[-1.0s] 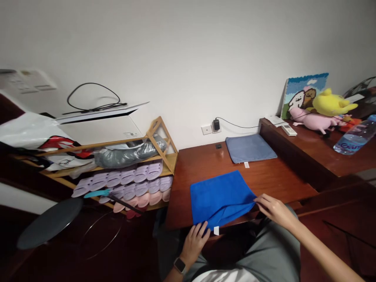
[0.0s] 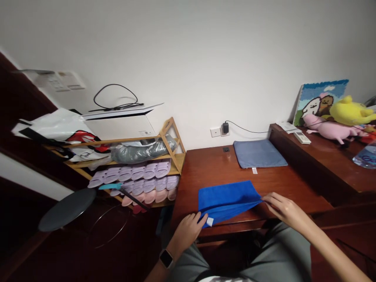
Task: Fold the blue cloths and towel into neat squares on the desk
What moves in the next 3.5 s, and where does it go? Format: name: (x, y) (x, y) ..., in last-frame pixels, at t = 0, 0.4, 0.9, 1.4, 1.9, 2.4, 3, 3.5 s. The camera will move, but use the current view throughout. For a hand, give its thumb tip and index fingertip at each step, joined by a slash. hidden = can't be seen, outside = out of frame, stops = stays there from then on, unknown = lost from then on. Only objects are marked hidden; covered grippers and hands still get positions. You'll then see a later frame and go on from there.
bright blue cloth with white tag: (228, 202) (227, 203) (228, 202) (231, 202) (233, 179) (244, 213) (257, 134) (258, 144)
left hand: (197, 224)/(207, 215) (206, 215)/(208, 211) (206, 207)/(207, 207) (205, 199)/(207, 200) (186, 171)/(188, 168) (190, 177)/(190, 178) (230, 120)/(230, 121) (240, 153)/(243, 153)
right hand: (268, 204)/(261, 201) (265, 203)/(258, 202) (263, 199)/(259, 200) (264, 198)/(261, 199) (287, 174)/(280, 171) (317, 189)/(307, 186) (292, 114)/(289, 115) (284, 150)/(281, 150)

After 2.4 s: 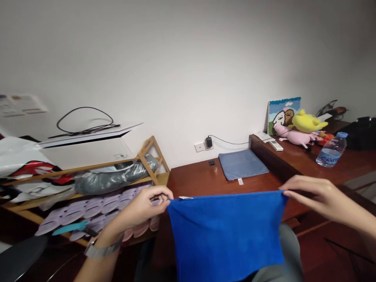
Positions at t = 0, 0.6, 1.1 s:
bright blue cloth with white tag: (228, 233) (237, 148) (241, 156)
left hand: (171, 202)/(171, 203) (212, 137)/(211, 138) (226, 166)/(228, 166)
right hand: (287, 196)/(280, 194) (264, 128)/(261, 128) (265, 159)/(262, 159)

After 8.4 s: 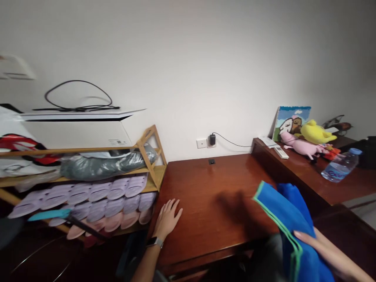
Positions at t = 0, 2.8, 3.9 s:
blue towel with green trim: (288, 227) (188, 168) (186, 173)
folded dark blue towel: (295, 201) (190, 164) (190, 164)
right hand: (291, 227)/(286, 223) (225, 185)/(226, 191) (189, 182)/(189, 182)

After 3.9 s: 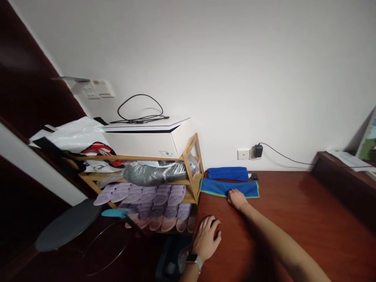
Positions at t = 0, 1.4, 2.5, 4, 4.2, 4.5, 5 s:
blue towel with green trim: (229, 188) outside (272, 263) (295, 263) (305, 265) (301, 195) (272, 233)
left hand: (217, 234)/(221, 223) outside/(236, 254) (184, 248)/(184, 244) (189, 214)/(187, 209) (204, 188)/(201, 187) (198, 169)/(194, 169) (211, 252)/(211, 252)
right hand: (231, 197)/(230, 197) outside outside unknown

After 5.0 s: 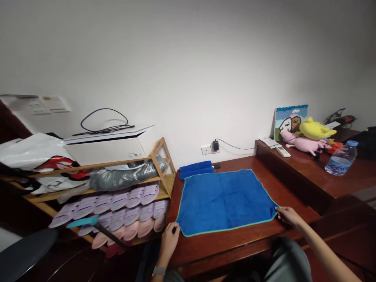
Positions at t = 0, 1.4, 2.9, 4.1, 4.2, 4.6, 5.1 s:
blue towel with green trim: (224, 201) (223, 213) (223, 209) stops
left hand: (179, 224)/(180, 226) (175, 251)/(178, 249) (188, 195)/(186, 188) (187, 193)/(186, 186) (187, 192)/(186, 187) (191, 209)/(189, 200) (208, 222)/(207, 210)

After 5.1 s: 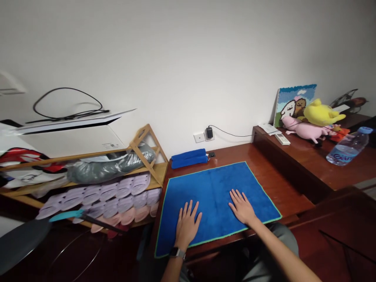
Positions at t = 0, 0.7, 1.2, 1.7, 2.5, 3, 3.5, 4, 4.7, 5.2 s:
blue towel with green trim: (213, 202) (213, 202) (211, 202) (211, 202) (190, 211) (189, 213) (171, 220) (182, 191) (210, 201) (211, 202)
left hand: (199, 214)/(198, 202) (183, 217)/(184, 210) unknown
right hand: (230, 204)/(229, 192) (260, 180)/(255, 179) (245, 165)/(245, 164) (238, 157)/(236, 157) (169, 185)/(166, 186) (170, 185)/(169, 183) (176, 166)/(180, 166) (235, 156)/(236, 155) (226, 186)/(225, 180) (227, 205)/(229, 193)

